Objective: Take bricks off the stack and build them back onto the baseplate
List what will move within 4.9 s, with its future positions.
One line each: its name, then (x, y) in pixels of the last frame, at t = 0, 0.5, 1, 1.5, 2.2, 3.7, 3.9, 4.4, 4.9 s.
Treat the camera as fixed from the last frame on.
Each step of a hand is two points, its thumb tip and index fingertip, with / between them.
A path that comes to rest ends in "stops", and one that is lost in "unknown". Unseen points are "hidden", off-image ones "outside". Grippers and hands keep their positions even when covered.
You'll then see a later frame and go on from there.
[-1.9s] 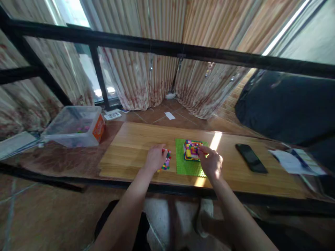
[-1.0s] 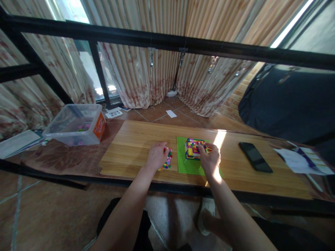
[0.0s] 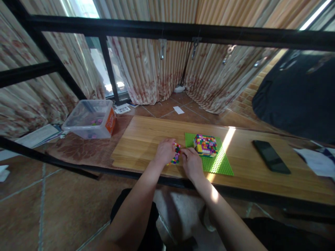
small pink brick: hidden hidden (204, 150) (210, 146) (212, 143) hidden hidden hidden hidden
right hand: (183, 155)/(178, 152) (180, 153)/(177, 153) (208, 152)/(207, 150) (212, 144)/(210, 144) (214, 145)/(212, 143) (213, 145)/(214, 143) (189, 153)/(185, 150) (181, 148)/(179, 149) (199, 157)/(195, 155)

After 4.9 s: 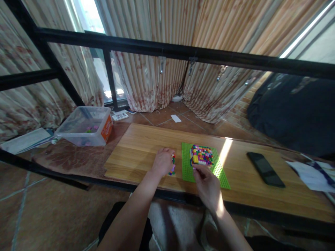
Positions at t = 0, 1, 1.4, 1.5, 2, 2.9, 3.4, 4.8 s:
small purple brick: (194, 167) (208, 156) (207, 156) (208, 156) (207, 155) hidden hidden hidden
small lilac brick: hidden hidden hidden hidden hidden hidden (184, 156) (209, 156)
left hand: (171, 160)/(175, 155) (172, 158)/(175, 155) (172, 158)/(175, 155) (172, 158)/(175, 155) (172, 160)/(175, 155) (172, 156)/(175, 154) (184, 156)/(185, 159) (191, 160)/(190, 163)
right hand: (196, 169)/(192, 166) (209, 156)/(208, 154) (209, 155)/(210, 154) (208, 155)/(209, 154) (210, 155)/(211, 156) (178, 157)/(174, 158) (184, 158)/(183, 157) (210, 156)/(209, 157)

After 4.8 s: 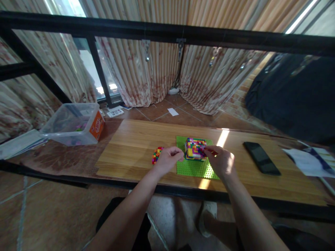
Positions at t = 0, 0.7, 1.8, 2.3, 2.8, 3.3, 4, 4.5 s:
small lilac brick: (203, 149) (206, 149) (205, 151) (204, 152) (204, 148) (204, 149) (187, 156) (214, 156)
left hand: (184, 154)/(184, 157) (182, 152)/(182, 156) (184, 155)/(186, 155) (182, 156)/(184, 155) (183, 155)/(185, 156) (186, 155)/(189, 156) (189, 156)/(190, 154) (185, 153)/(185, 150)
right hand: (204, 148)/(204, 149) (206, 148)/(208, 147) (204, 148)/(206, 149) (203, 150)/(205, 151) (203, 147)/(205, 149) (204, 147)/(205, 148) (188, 160)/(184, 156) (213, 157)/(211, 157)

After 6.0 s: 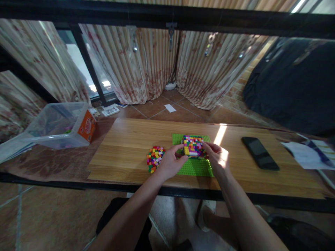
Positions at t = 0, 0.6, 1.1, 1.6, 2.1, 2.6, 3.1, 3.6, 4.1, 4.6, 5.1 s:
long pale pink brick: hidden hidden hidden hidden (182, 156) (191, 154) (188, 147) (191, 154) stops
left hand: (187, 158)/(186, 147) (181, 156)/(181, 145) (157, 142)/(156, 137) (161, 145)/(161, 141) (182, 159)/(184, 156) (188, 155)/(189, 155) (187, 146)/(189, 148) (188, 148)/(189, 142) (188, 156)/(189, 147) (185, 160)/(188, 147) (189, 157)/(188, 147)
right hand: (203, 143)/(202, 144) (213, 145)/(209, 148) (169, 166)/(164, 162) (166, 160)/(164, 161) (181, 159)/(181, 156) (199, 155)/(195, 153) (218, 142)/(217, 142) (217, 143)/(217, 142) (218, 143)/(217, 143) stops

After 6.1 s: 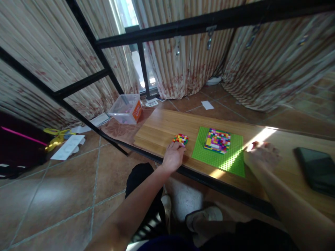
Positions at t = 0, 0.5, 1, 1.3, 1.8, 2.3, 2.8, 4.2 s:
small light pink brick: hidden hidden hidden hidden hidden hidden (185, 144) (183, 153)
left hand: (184, 153)/(187, 152) (189, 147)/(190, 146) (188, 139)/(188, 139) (189, 139)/(188, 139) (188, 146)/(191, 144) (188, 147)/(190, 147) (187, 145)/(190, 145) (183, 139)/(187, 139)

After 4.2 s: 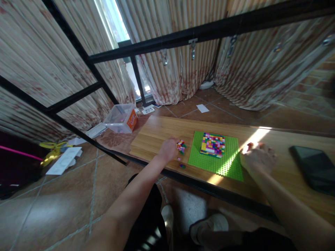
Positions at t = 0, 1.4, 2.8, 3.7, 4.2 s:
left hand: (178, 146)/(182, 145) (179, 158)/(181, 157) (165, 143)/(169, 142) (167, 145)/(173, 142) (170, 162)/(171, 156)

